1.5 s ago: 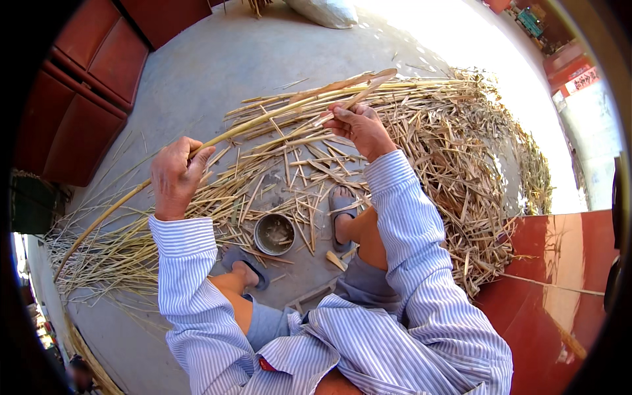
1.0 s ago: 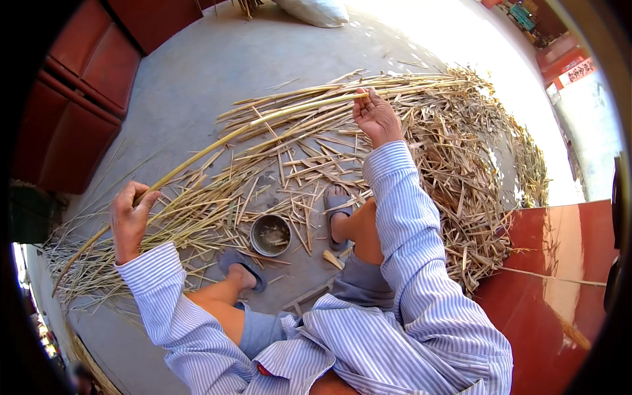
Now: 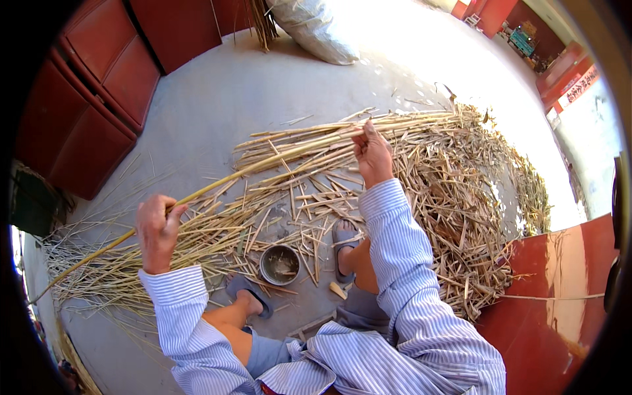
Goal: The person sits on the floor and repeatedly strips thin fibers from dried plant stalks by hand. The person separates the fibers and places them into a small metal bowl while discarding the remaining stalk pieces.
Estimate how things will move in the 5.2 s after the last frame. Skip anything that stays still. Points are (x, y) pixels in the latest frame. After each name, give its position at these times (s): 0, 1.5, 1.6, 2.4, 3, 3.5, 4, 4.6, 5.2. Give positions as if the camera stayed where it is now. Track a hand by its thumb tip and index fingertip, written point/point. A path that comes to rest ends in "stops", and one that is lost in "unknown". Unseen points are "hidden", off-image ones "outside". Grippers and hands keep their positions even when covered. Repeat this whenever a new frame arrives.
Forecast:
long dried plant stalk: (237, 175) (263, 173) (263, 172) (283, 162) (284, 167) (289, 165) (290, 167) (280, 165) (292, 161)
left hand: (189, 207)/(178, 207) (248, 185)/(239, 186) (248, 185)/(239, 186) (231, 197)/(224, 202) (220, 208)/(208, 204) (251, 192)/(241, 194) (259, 194)/(249, 197) (230, 191)/(221, 193) (217, 203)/(207, 205)
right hand: (366, 123)/(359, 130) (301, 150)/(294, 153) (301, 152)/(293, 154) (381, 121)/(366, 118) (371, 127)/(365, 132) (351, 136)/(339, 141) (331, 136)/(328, 144) (362, 126)/(356, 131) (364, 125)/(358, 131)

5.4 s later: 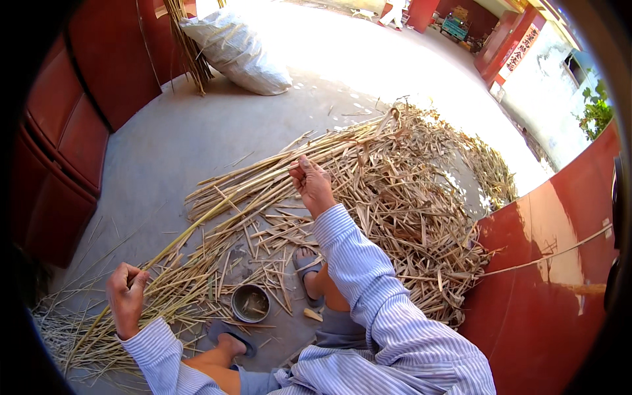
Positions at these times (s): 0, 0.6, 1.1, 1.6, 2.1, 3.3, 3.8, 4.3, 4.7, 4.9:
long dried plant stalk: (217, 207) (221, 230) (206, 236) (201, 251) (208, 233) (221, 230) (221, 223) (221, 229) (224, 227) (219, 222)
left hand: (146, 272)/(138, 273) (180, 272)/(172, 276) (181, 282)/(172, 286) (167, 305)/(160, 302) (195, 271)/(186, 264) (205, 258)/(198, 256) (195, 252)/(191, 257) (205, 252)/(200, 257) (206, 252)/(198, 255) (192, 257)/(186, 261)
right hand: (304, 156)/(299, 161) (310, 150)/(306, 154) (253, 172)/(249, 177) (267, 167)/(264, 170) (230, 197)/(225, 202) (271, 169)/(268, 176) (298, 153)/(295, 160) (256, 184)/(249, 182) (258, 175)/(259, 184) (304, 149)/(299, 159)

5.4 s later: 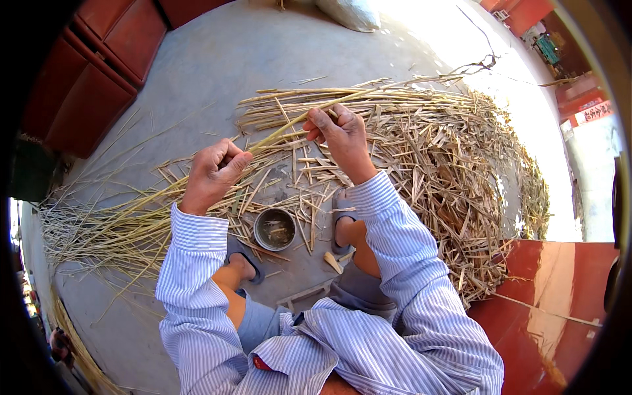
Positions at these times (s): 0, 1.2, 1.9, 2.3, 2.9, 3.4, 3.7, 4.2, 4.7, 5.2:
long dried plant stalk: (275, 133) (271, 143) (262, 152) (261, 142) (263, 136) (264, 140) (267, 143) (264, 155) (258, 159) (255, 166)
left hand: (249, 156)/(240, 162) (217, 179)/(208, 179) (209, 197)/(200, 197) (251, 167)/(241, 160) (219, 162)/(211, 169) (228, 164)/(220, 170) (209, 177)/(201, 182) (214, 182)/(207, 188) (196, 196)/(187, 202) (200, 199)/(192, 203)
right hand: (313, 110)/(309, 117) (393, 84)/(387, 91) (337, 96)/(332, 98) (311, 102)/(306, 108) (364, 89)/(357, 82) (339, 97)/(331, 101) (391, 89)/(384, 96) (360, 95)/(354, 99) (391, 96)/(386, 99) (360, 114)/(364, 109)

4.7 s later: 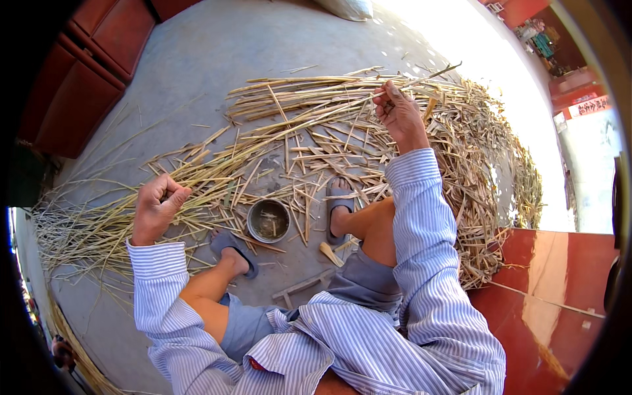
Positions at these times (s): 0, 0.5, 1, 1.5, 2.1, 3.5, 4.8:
long dried plant stalk: (252, 148) (248, 156) (259, 138) (238, 164) (112, 214) hidden hidden
left hand: (187, 190)/(178, 196) (191, 192)/(183, 197) (188, 184)/(178, 192) (216, 185)/(211, 188) (180, 166)/(175, 172) (257, 279)/(241, 244) (240, 158)/(229, 152)
right hand: (389, 83)/(383, 86) (357, 101)/(360, 96) (437, 112)/(441, 115) (322, 107)/(315, 112) (383, 107)/(379, 109) (245, 182)/(245, 184) (271, 132)/(268, 136)

